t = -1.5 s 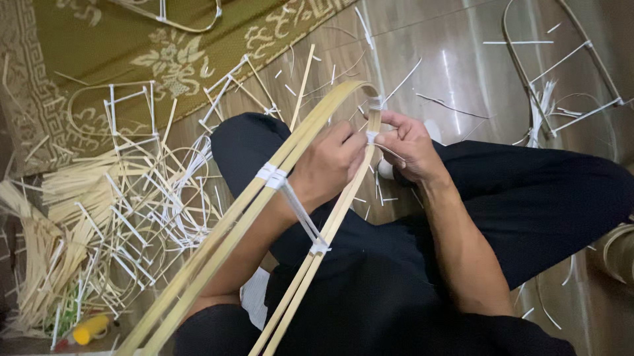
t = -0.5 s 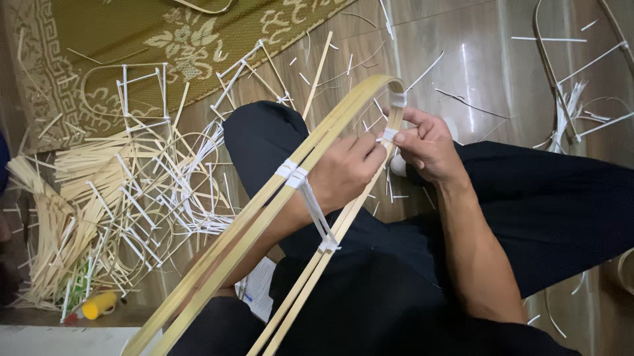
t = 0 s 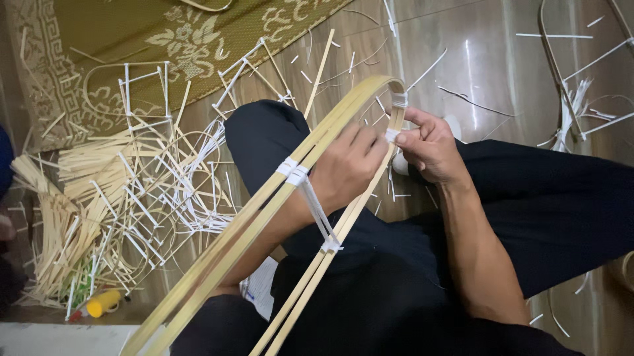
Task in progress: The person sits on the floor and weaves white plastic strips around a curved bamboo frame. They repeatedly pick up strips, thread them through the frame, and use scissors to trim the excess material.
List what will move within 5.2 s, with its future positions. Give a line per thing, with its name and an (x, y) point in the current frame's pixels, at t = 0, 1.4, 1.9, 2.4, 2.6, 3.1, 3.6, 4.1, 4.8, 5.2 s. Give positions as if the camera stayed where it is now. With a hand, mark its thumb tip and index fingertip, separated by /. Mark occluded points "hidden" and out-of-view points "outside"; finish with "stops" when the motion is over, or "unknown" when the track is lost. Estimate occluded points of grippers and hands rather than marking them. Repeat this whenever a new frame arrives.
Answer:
curved bamboo frame with white crossbars: (308, 196) (373, 224) (346, 219) (338, 207) (328, 215) (314, 196) (298, 127) outside (460, 124) (429, 115)
white plastic strip: (390, 136) (355, 105) (375, 124) (395, 142) (392, 136) (384, 121) hidden hidden (460, 104) (431, 117)
left hand: (376, 154)/(378, 145) (312, 78)/(303, 67) (393, 107)/(395, 104) (392, 113)/(396, 109) (380, 147)/(389, 137) (353, 106)/(348, 87) (313, 62)/(321, 71) (406, 33)/(399, 53) (420, 107)/(426, 98) (412, 102)/(396, 105)
right hand: (397, 138)/(389, 112) (399, 142)/(404, 104) (399, 139)/(405, 100) (397, 143)/(407, 101) (398, 140)/(398, 108) (401, 139)/(411, 97) (503, 142)/(537, 96) (533, 245)/(541, 238) (486, 258)/(493, 260) (452, 269)/(451, 266)

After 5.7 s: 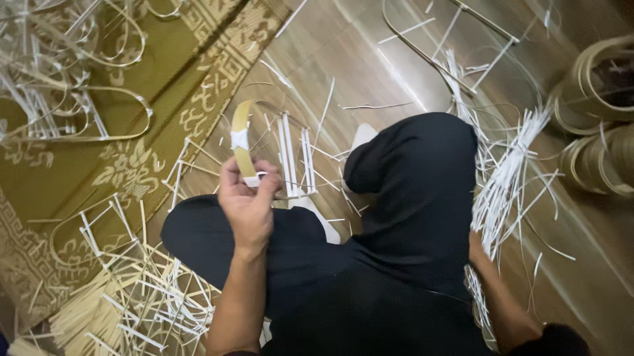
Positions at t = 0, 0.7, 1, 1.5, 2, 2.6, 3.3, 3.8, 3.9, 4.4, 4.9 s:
curved bamboo frame with white crossbars: (269, 150) (250, 149) (244, 155) (242, 161) (287, 201) (303, 170) (280, 161) (302, 150) (300, 149) (299, 148) (302, 134)
black scissors: (400, 237) (321, 249) (303, 243) (295, 222) (336, 186) (345, 149) (539, 143) hidden hidden hidden hidden
white plastic strip: (258, 178) (262, 186) (261, 192) (263, 204) hidden hidden hidden hidden hidden hidden hidden
left hand: (274, 173)/(253, 157) (272, 182)/(243, 168) (276, 185)/(244, 174) (283, 191)/(253, 182) (282, 159)/(288, 147) (308, 208)/(315, 205) (258, 184)/(265, 190) (255, 173)/(259, 193) (255, 172)/(260, 190) (251, 174)/(263, 186) (268, 169)/(275, 172)
right hand: (449, 232)/(451, 223) (313, 282)/(323, 277) (292, 266)/(296, 267) (297, 235)/(311, 250) (311, 203)/(320, 180) (308, 177)/(326, 165) (488, 158)/(501, 163) (447, 226)/(445, 227) (437, 225)/(439, 232) (452, 175)/(456, 174) (452, 139)/(455, 135)

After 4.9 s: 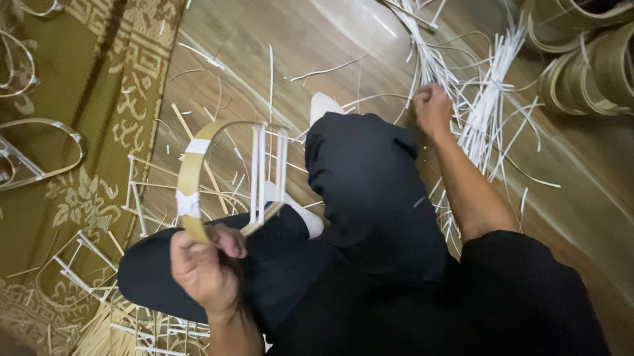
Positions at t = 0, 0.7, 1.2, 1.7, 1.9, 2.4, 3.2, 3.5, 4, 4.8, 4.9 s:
curved bamboo frame with white crossbars: (230, 180) (229, 170) (225, 180) (217, 214) (214, 218) (198, 223) (240, 221) (224, 228) (237, 243) (238, 238) (236, 237)
white plastic strip: hidden hidden (529, 47) (171, 290) (154, 286) (282, 249) (197, 282) (250, 264) (256, 288) (258, 281) (253, 278)
left hand: (198, 245)/(211, 237) (198, 231)/(217, 228) (226, 231)/(236, 226) (220, 250)/(230, 238) (188, 251)/(210, 245) (190, 269)/(206, 263) (242, 262)/(252, 258) (215, 262)/(233, 260) (249, 285)/(259, 277) (244, 271)/(252, 267) (239, 272)/(248, 266)
right hand: (420, 94)/(423, 90) (428, 79)/(435, 71) (521, 118)/(527, 112) (216, 282)/(197, 284) (244, 264)/(229, 270) (325, 240)/(321, 238) (258, 275)/(244, 284) (322, 256)/(316, 254) (272, 301)/(267, 285) (259, 299)/(260, 287) (260, 295)/(264, 288)

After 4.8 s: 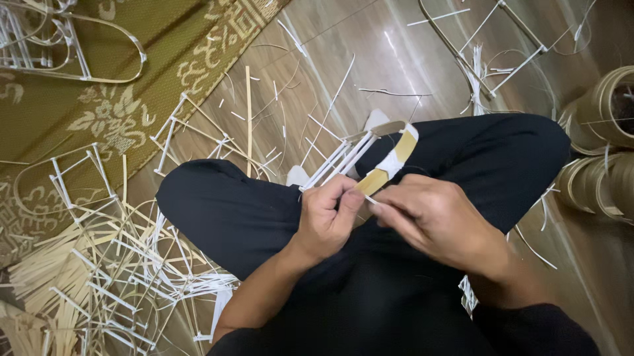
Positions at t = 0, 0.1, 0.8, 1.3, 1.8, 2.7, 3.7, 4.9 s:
curved bamboo frame with white crossbars: (362, 160) (362, 158) (356, 152) (366, 156) (354, 149) (338, 157) (355, 133) (352, 136)
white plastic strip: (371, 200) (367, 197) (372, 191) (368, 189) (354, 159) (365, 163) (366, 174) (372, 185)
left hand: (357, 190)/(356, 193) (353, 189)/(355, 191) (351, 186)/(353, 187) (355, 185)/(357, 187) (340, 169)/(348, 176) (356, 173)/(361, 172) (348, 148)/(352, 155) (335, 152)/(343, 163)
right hand: (378, 211)/(379, 203) (379, 208)/(379, 206) (385, 202)/(383, 206) (385, 197)/(386, 198) (380, 153)/(373, 149) (374, 177)/(367, 152) (365, 210)/(362, 205) (391, 203)/(389, 166)

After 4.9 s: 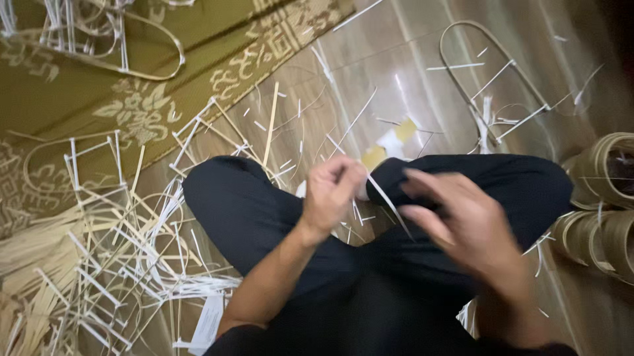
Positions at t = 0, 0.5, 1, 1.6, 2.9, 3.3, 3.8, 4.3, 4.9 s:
curved bamboo frame with white crossbars: (376, 153) (376, 170) (373, 170) (355, 194) (365, 145) (355, 153) (353, 144) (384, 163) (397, 172)
white plastic strip: (388, 201) (375, 192) (419, 234) (425, 224) (354, 172) (344, 159) (344, 169) (354, 192) (364, 186)
left hand: (359, 166)/(364, 177) (371, 186)/(372, 193) (377, 195)/(372, 203) (374, 189)/(379, 188) (343, 159)/(348, 176) (320, 149)/(325, 164) (319, 153)/(326, 172) (346, 188)/(356, 199) (362, 193)/(373, 200)
right hand: (407, 219)/(409, 184) (384, 198)/(380, 206) (345, 167)/(352, 178) (355, 157)/(364, 177) (356, 180)/(360, 187) (364, 172)/(361, 174) (357, 194)/(357, 190) (383, 177)/(377, 170) (377, 190)/(375, 177)

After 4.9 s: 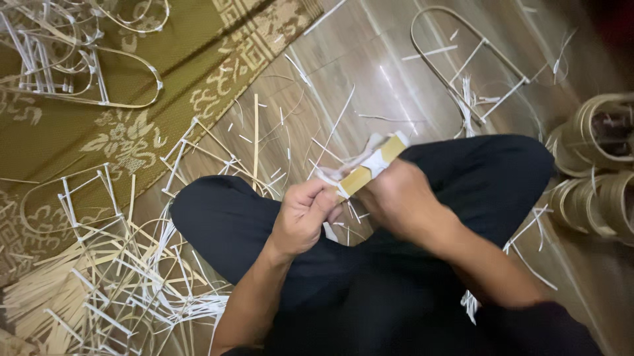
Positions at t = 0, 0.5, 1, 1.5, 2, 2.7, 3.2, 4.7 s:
curved bamboo frame with white crossbars: (365, 166) (322, 150) (335, 154) (305, 140) (343, 149) (373, 171) (367, 167) (350, 148)
white plastic strip: (335, 185) (345, 227) (366, 192) (372, 199) (361, 186) (356, 190) (340, 183) (354, 188)
left hand: (334, 191)/(347, 196) (359, 190)/(352, 183) (347, 187)/(345, 186) (353, 186)/(349, 186) (318, 165)/(326, 180) (350, 210)/(357, 214) (353, 195)/(361, 196) (338, 189)/(335, 191)
right hand: (347, 187)/(344, 175) (356, 214)/(346, 199) (385, 197)/(377, 192) (400, 227)/(387, 213) (381, 212)/(376, 199) (352, 179)/(350, 177) (362, 191)/(362, 178) (372, 195)/(373, 197)

